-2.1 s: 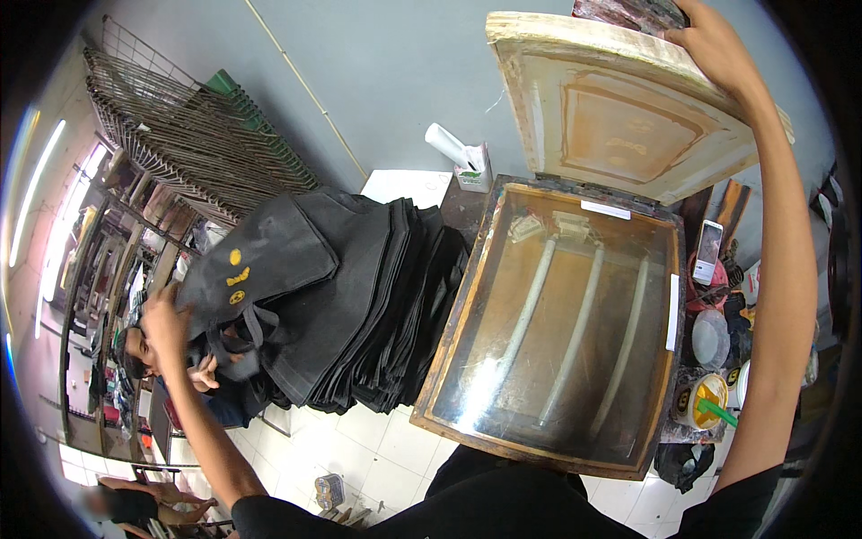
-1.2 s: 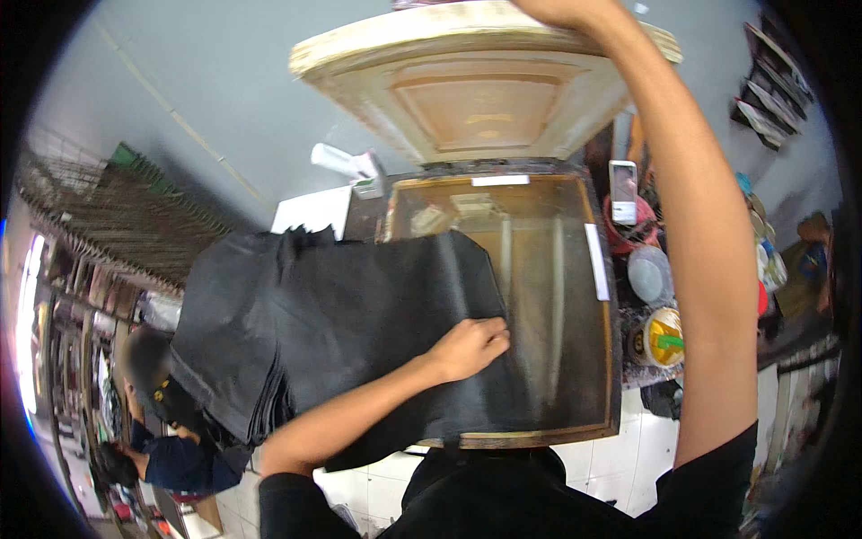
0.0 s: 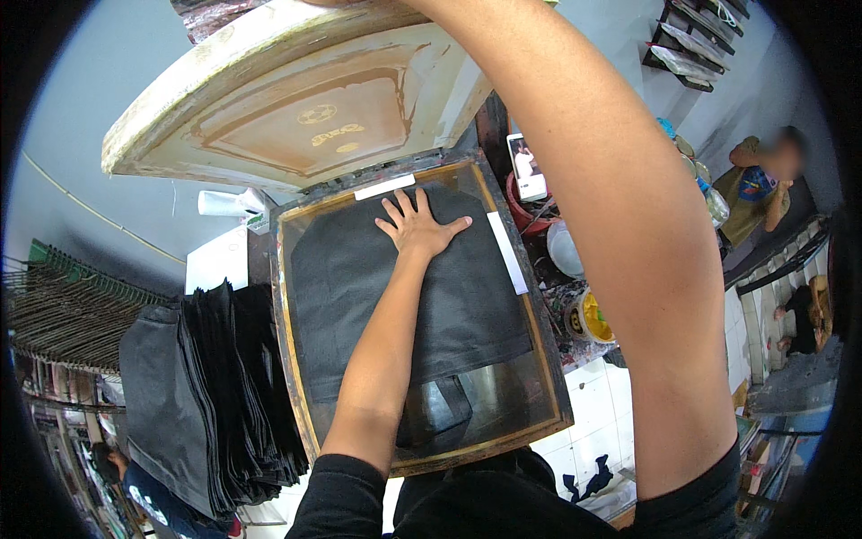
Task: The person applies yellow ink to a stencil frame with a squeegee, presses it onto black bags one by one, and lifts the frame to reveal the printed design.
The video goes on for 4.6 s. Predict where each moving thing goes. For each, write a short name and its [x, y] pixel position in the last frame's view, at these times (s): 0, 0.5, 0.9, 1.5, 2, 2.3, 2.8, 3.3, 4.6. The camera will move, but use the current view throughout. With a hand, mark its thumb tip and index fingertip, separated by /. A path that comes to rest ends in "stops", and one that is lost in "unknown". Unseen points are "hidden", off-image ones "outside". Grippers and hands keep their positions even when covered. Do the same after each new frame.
wooden screen printing frame: [317, 105] [317, 102] [321, 99] [364, 270] [403, 286] [404, 290] [409, 289] [397, 291] [324, 152]
squeegee: [215, 16] [216, 15] [223, 11] [342, 308] [414, 383] [379, 299] [367, 220] [368, 278] [249, 47]
black tote bag: [411, 296] [410, 293] [394, 434] [394, 434] [394, 434] [394, 434] [394, 434] [394, 434] [400, 296]
left hand: [470, 224]/[416, 191] [470, 219]/[415, 185] [351, 205]/[351, 190] [317, 411]/[342, 408] [379, 422]/[390, 422] [379, 429]/[390, 423] [370, 436]/[396, 431] [352, 294]/[341, 273] [332, 368]/[291, 358]
right hand: outside outside outside [411, 323]/[401, 293] [448, 376]/[436, 363] [415, 297]/[402, 283] [384, 217]/[386, 197] [391, 283]/[393, 264] [304, 37]/[320, 9]

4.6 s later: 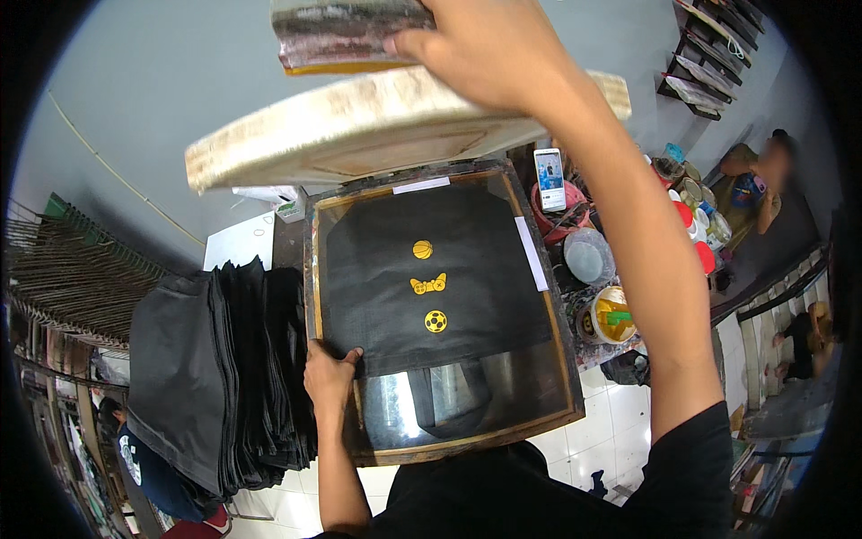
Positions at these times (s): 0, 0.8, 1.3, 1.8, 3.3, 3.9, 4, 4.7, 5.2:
wooden screen printing frame: [404, 135] [391, 96] [384, 100] [392, 99] [380, 100] [377, 100] [376, 99] [423, 264] [429, 283]
squeegee: [357, 32] hidden hidden hidden outside outside outside [413, 290] [441, 364]
black tote bag: [434, 283] [159, 325] [147, 377] [113, 406] hidden hidden hidden hidden hidden
black tote bag: [178, 377] hidden hidden [185, 369] [432, 294] [432, 287] [432, 287] [448, 406] [448, 406]
left hand: [356, 352]/[315, 340] [97, 437]/[81, 421] [126, 445]/[118, 447] [225, 442]/[211, 439] [493, 229]/[439, 196] [495, 224]/[442, 191] [496, 223]/[443, 192] [379, 388]/[391, 390] [410, 404]/[418, 417]
right hand: [409, 36]/[420, 16] outside outside outside outside outside outside [451, 309]/[454, 279] [470, 363]/[465, 346]

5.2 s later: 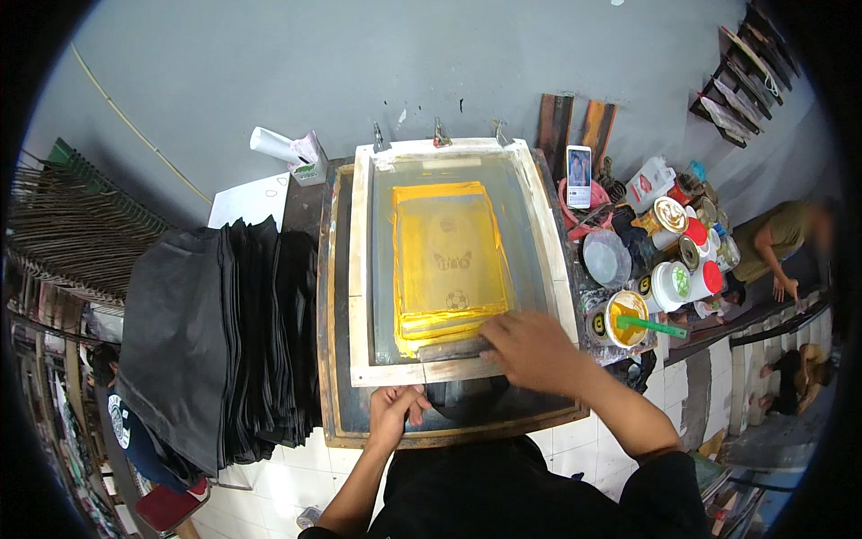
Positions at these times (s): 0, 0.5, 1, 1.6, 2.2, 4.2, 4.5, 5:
wooden screen printing frame: [451, 263] [454, 263] [451, 259] [451, 259] [451, 259] [465, 64] [425, 73] [432, 73]
squeegee: [461, 348] [435, 192] [426, 186] [432, 275] [450, 354] hidden hidden hidden
black tote bag: [172, 340] [172, 340] [172, 340] [172, 340] [172, 340] [199, 317] [215, 339] [397, 332]
left hand: [419, 386]/[425, 400] [409, 398]/[423, 394] [395, 357]/[408, 361] [410, 290]/[403, 271] [411, 389]/[376, 339] [223, 404]/[211, 386] [301, 425]/[287, 420] [505, 317]/[499, 316]
right hand: [491, 350]/[488, 332] [455, 196]/[455, 179] [436, 192]/[449, 173] [456, 284]/[464, 264] [484, 354]/[480, 345] outside outside outside

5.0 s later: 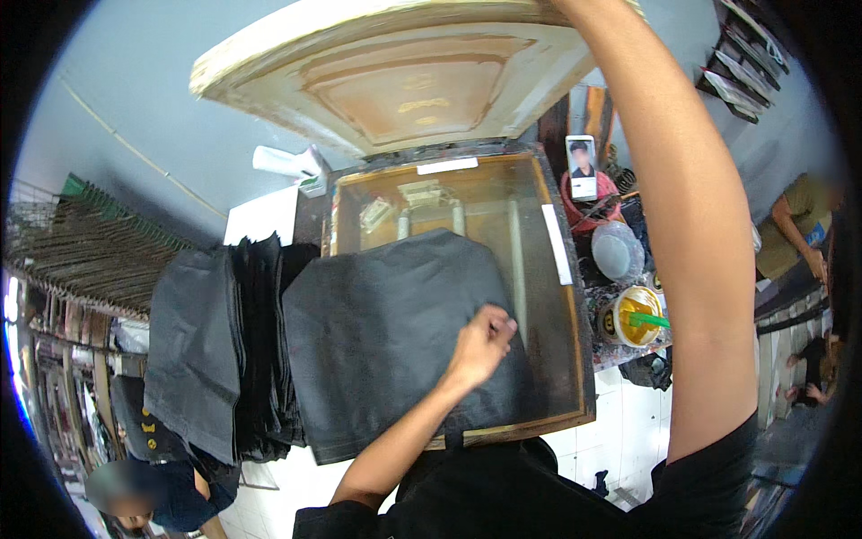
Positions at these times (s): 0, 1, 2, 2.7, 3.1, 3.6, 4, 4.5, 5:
wooden screen printing frame: [411, 78] [403, 75] [407, 77] [451, 264] stops
squeegee: hidden outside outside [439, 328] [446, 353] [434, 192] [430, 207] [431, 309] [449, 357]
black tote bag: [401, 337] [455, 279] [456, 269] [456, 403] stops
left hand: [506, 320]/[501, 319] [521, 221]/[470, 179] [520, 201]/[470, 163] [408, 391]/[413, 399] [412, 395]/[416, 401] [394, 395]/[415, 393] [391, 279]/[388, 267] [414, 323]/[407, 304] [406, 390]/[360, 346]
right hand: outside outside outside [469, 333]/[466, 319] [474, 355]/[474, 341] [444, 191]/[444, 169] [444, 216]/[452, 195] [458, 315]/[465, 297] [479, 359]/[473, 350]

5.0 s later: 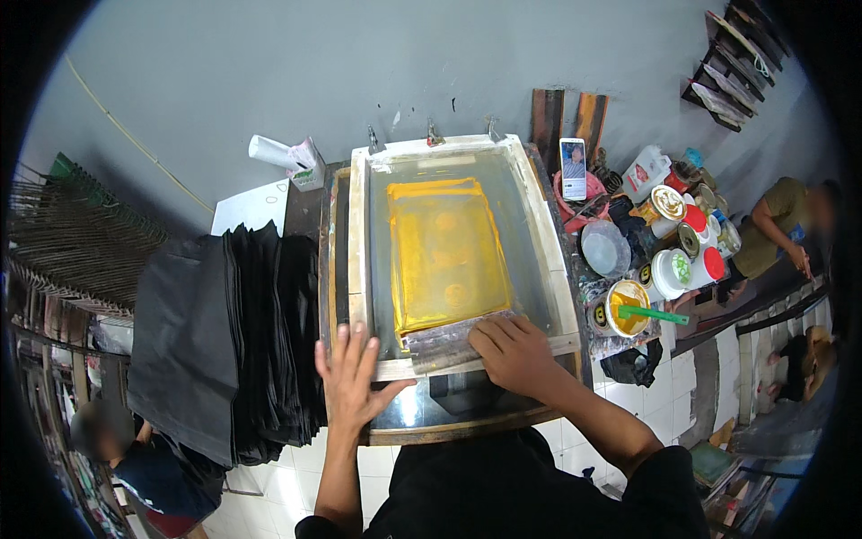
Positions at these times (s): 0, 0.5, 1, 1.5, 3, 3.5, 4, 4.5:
wooden screen printing frame: [451, 256] [441, 146] [439, 80] [414, 94] [451, 252] [450, 244] stops
squeegee: [455, 345] [435, 48] outside outside [466, 342] stops
black tote bag: [461, 391] [453, 264] [374, 275] [168, 300] [167, 293] stops
white face mask: [761, 65] [761, 65] [761, 65] [761, 65] [761, 65] [761, 65] [765, 87] [711, 253]
left hand: [409, 381]/[367, 334] [376, 312]/[333, 296] [246, 279]/[220, 263] [109, 394]/[100, 386] [479, 401]/[488, 400] [516, 386]/[513, 391] [537, 384]/[534, 389] [693, 263]/[693, 218]
right hand: [485, 345]/[480, 337] [488, 72]/[492, 38] outside outside [559, 311]/[564, 277] [763, 81]/[758, 75] [776, 82]/[769, 78] [748, 221]/[737, 218]

